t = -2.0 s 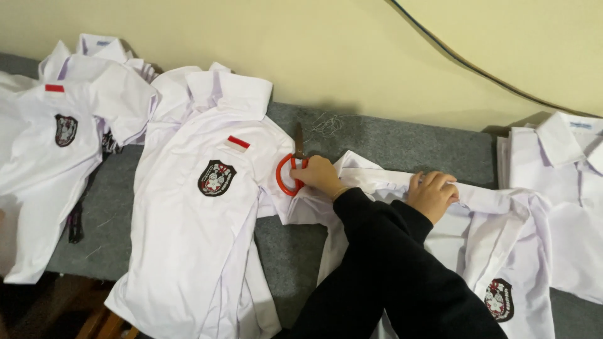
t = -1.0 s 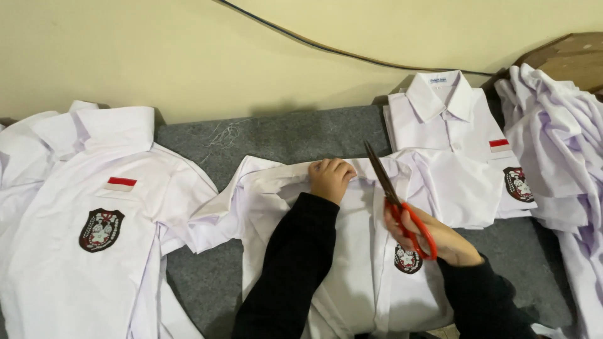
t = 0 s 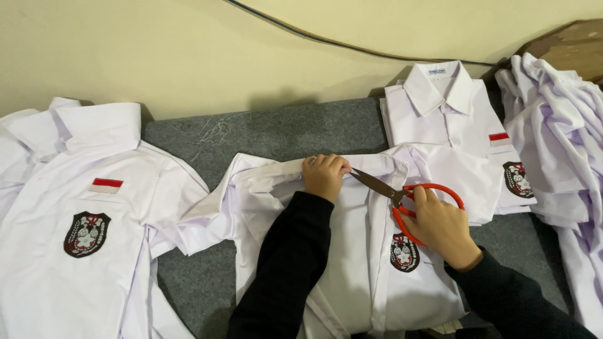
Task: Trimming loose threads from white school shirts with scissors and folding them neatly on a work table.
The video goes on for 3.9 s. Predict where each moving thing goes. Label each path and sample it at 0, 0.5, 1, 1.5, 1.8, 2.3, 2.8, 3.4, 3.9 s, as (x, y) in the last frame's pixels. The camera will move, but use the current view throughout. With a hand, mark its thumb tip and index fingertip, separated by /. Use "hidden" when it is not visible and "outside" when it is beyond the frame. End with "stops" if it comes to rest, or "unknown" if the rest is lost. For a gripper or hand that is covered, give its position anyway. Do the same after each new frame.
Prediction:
red-handled scissors: (399, 196) (392, 192) (389, 189) (389, 189) (393, 188) (399, 192) (390, 184) (383, 182) (380, 180)
right hand: (403, 220)/(420, 203) (398, 213)/(414, 196) (394, 205)/(410, 191) (396, 207)/(410, 194) (397, 207)/(413, 190) (408, 215)/(422, 197) (395, 203)/(410, 184) (389, 200)/(403, 179) (385, 198)/(399, 181)

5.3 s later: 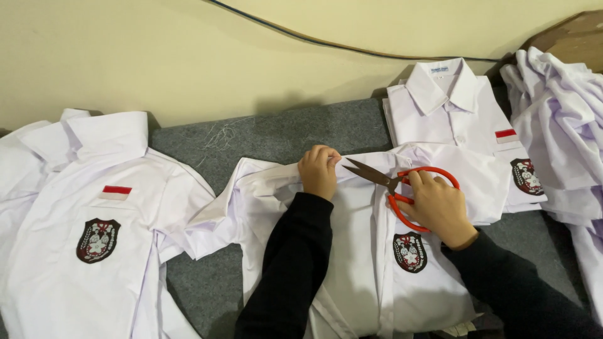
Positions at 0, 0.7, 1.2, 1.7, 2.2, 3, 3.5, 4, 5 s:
red-handled scissors: (394, 185) (425, 201) (400, 210) (312, 180) (190, 187) (190, 189) (183, 185) stops
white short-sleeved school shirt: (352, 242) (342, 247) (342, 247) (337, 256) (369, 235) (362, 232) (336, 245) stops
left hand: (341, 156)/(336, 159) (248, 141)/(251, 137) (198, 133)/(198, 131) (251, 172)/(237, 164) outside outside (255, 161)/(235, 140) (278, 183)/(269, 178) (271, 179)/(266, 177)
right hand: (395, 205)/(415, 184) (417, 221)/(441, 228) (394, 230)/(398, 233) (292, 204)/(308, 223) (162, 219)/(189, 227) (259, 212)/(263, 205) (423, 173)/(433, 159) (400, 179)/(415, 166) (394, 164)/(400, 166)

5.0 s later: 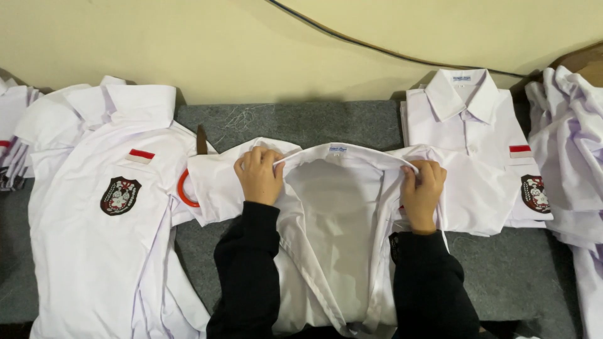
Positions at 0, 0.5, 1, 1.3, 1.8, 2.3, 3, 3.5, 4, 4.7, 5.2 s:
left hand: (283, 164)/(278, 161) (286, 158)/(282, 159) (297, 161)/(289, 154) (294, 161)/(286, 165) (298, 161)/(291, 164) (308, 164)/(305, 166) (278, 161)/(274, 161) (263, 158)/(267, 156) (260, 155)/(262, 152) (292, 137)/(285, 140) (310, 186)/(307, 176)
right hand: (403, 165)/(409, 168) (408, 165)/(411, 166) (406, 166)/(410, 167) (407, 167)/(410, 167) (321, 164)/(320, 154) (313, 165)/(314, 164) (322, 160)/(329, 161) (361, 169)/(372, 167) (402, 180)/(410, 178) (398, 157)/(401, 147) (365, 191)/(371, 178)

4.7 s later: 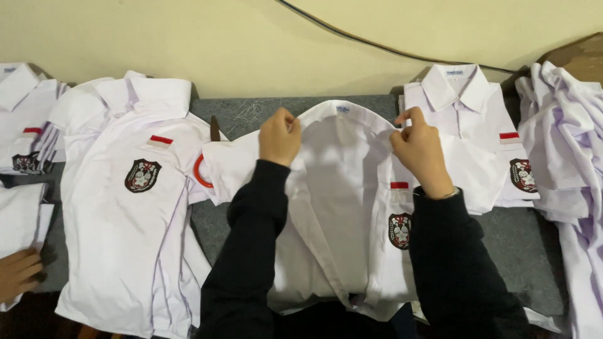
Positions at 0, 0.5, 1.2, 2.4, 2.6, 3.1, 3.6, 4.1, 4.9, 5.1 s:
white short-sleeved school shirt: (341, 207) (341, 214) (348, 214) (348, 212) (350, 210) (347, 211) (354, 212) stops
left hand: (299, 121)/(292, 124) (315, 163)/(313, 156) (352, 292)/(345, 282) (344, 168)/(344, 152) (339, 168)/(343, 157) (303, 128)/(307, 124) (380, 131)/(369, 132) (365, 122)/(361, 119) (364, 120)/(361, 130) (365, 119)/(361, 129)
right hand: (396, 136)/(399, 127) (366, 168)/(371, 157) (378, 264)/(378, 252) (344, 168)/(346, 157) (343, 185)/(346, 172) (385, 150)/(384, 137) (402, 130)/(410, 125) (461, 135)/(465, 140) (477, 155)/(492, 165) (507, 173)/(511, 177)

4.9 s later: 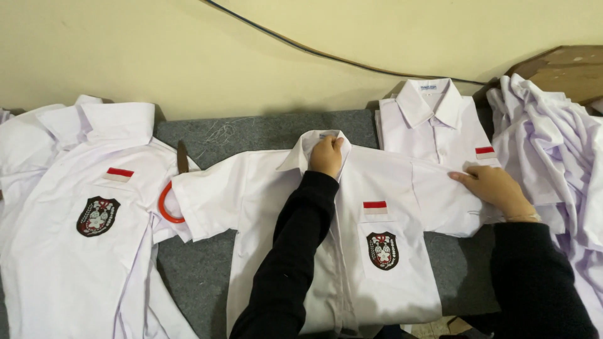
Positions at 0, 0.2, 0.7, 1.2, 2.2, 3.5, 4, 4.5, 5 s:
left hand: (339, 139)/(337, 149) (340, 138)/(337, 148) (344, 140)/(339, 141) (345, 142)/(340, 143) (342, 143)/(338, 143) (278, 148)/(275, 148) (292, 154)/(291, 151) (290, 155)/(289, 146) (291, 149)/(285, 148)
right hand: (453, 173)/(468, 182) (483, 191)/(487, 194) (398, 160)/(405, 146) (354, 148)/(353, 145) (345, 143)/(347, 133) (316, 152)/(311, 145) (292, 144)/(304, 150) (312, 152)/(311, 146) (310, 142)/(312, 138)

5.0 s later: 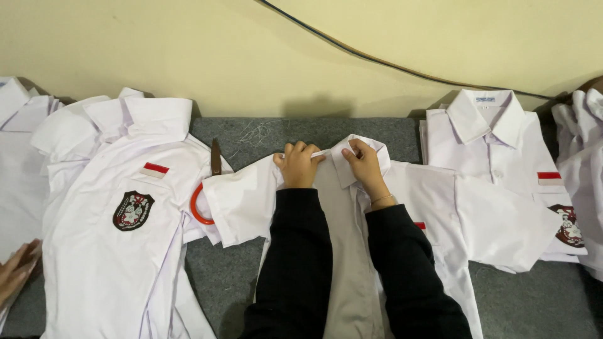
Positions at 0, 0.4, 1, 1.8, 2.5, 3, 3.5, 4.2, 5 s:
left hand: (323, 158)/(317, 155) (334, 153)/(334, 145) (336, 149)/(342, 138) (337, 147)/(342, 136) (331, 138)/(334, 128) (339, 144)/(341, 143) (361, 154)/(365, 150) (357, 155)/(360, 139) (354, 265)/(350, 257)
right hand: (343, 151)/(346, 146) (342, 152)/(344, 145) (343, 155)/(342, 143) (340, 160)/(340, 139) (342, 158)/(345, 148) (343, 158)/(345, 147) (387, 153)/(392, 146) (380, 145)/(390, 147) (361, 206)/(369, 185)

